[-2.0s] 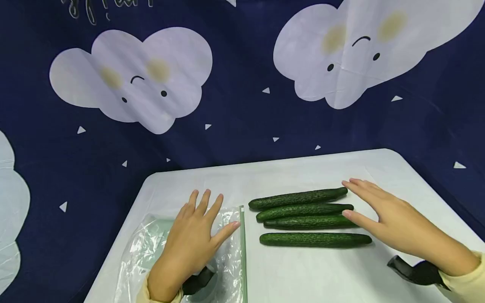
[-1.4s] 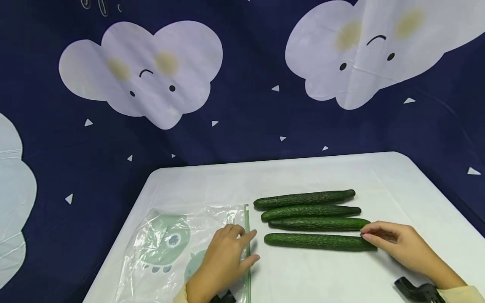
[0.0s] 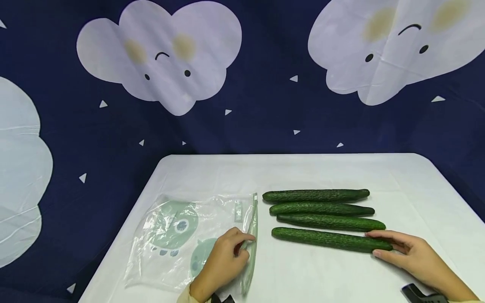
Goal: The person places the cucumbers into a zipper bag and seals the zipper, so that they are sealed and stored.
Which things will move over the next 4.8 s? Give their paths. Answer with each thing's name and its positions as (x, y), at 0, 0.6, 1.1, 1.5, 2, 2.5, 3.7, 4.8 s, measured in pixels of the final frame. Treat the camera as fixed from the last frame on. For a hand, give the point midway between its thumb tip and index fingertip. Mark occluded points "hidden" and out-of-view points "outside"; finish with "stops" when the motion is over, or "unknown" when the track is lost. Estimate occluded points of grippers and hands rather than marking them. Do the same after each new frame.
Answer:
clear zipper bag with green monster print: (194, 242) (191, 239) (195, 235) (200, 235) (198, 234) (197, 233) (197, 228) (199, 232)
left hand: (250, 246) (251, 249) (256, 239) (258, 239) (254, 238) (250, 237) (227, 232) (228, 233)
right hand: (372, 242) (368, 242) (365, 242) (331, 241) (252, 241) (253, 248) (252, 248) unknown

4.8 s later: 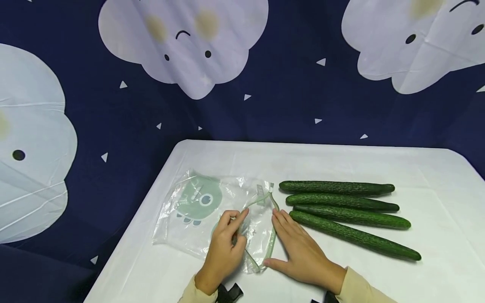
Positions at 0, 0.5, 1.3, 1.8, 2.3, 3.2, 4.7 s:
long green cucumber: (355, 237) (355, 237) (355, 237) (355, 237) (354, 234) (352, 237) (302, 258)

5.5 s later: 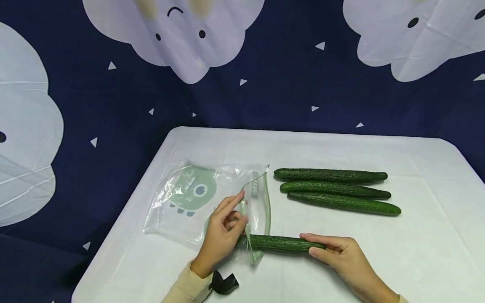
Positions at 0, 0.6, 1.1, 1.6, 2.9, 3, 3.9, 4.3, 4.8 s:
long green cucumber: (268, 243) (239, 238) (225, 233) (224, 236) (209, 233) (209, 233) (204, 226) stops
right hand: (307, 244) (278, 238) (262, 232) (269, 240) (254, 244) (255, 242) (261, 240) (320, 223) (386, 199)

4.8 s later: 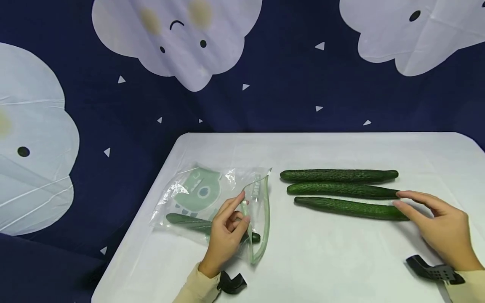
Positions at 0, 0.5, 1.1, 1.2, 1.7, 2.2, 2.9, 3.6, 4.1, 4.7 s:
long green cucumber: (352, 209) (355, 210) (358, 210) (358, 211) (356, 211) (334, 216) (311, 227) (279, 230) (262, 229) (244, 224)
right hand: (397, 198) (389, 210) (386, 212) (387, 213) (390, 213) (368, 220) (339, 230) (304, 234) (287, 233) (269, 228)

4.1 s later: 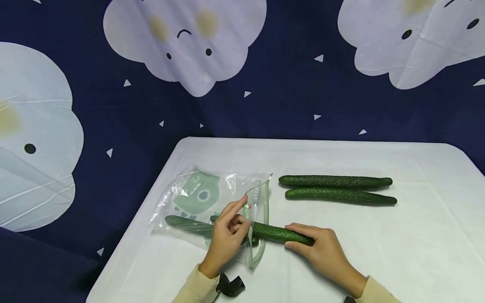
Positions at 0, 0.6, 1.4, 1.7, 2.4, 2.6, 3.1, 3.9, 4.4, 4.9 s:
long green cucumber: (262, 231) (244, 225) (241, 224) (241, 224) (240, 223) (236, 223) (226, 220) (217, 217) stops
right hand: (285, 236) (268, 230) (290, 227) (290, 228) (288, 227) (284, 228) (273, 226) (270, 224) (319, 211) (379, 195)

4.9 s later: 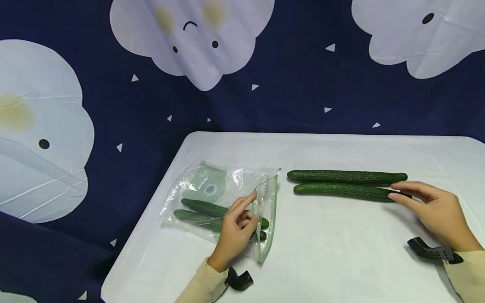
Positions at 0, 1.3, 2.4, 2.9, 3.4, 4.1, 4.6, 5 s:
long green cucumber: (352, 191) (354, 192) (347, 199) (325, 208) (303, 211) (279, 213) (264, 209) (252, 206)
right hand: (392, 192) (388, 198) (388, 206) (363, 212) (334, 218) (308, 221) (291, 216) (278, 213)

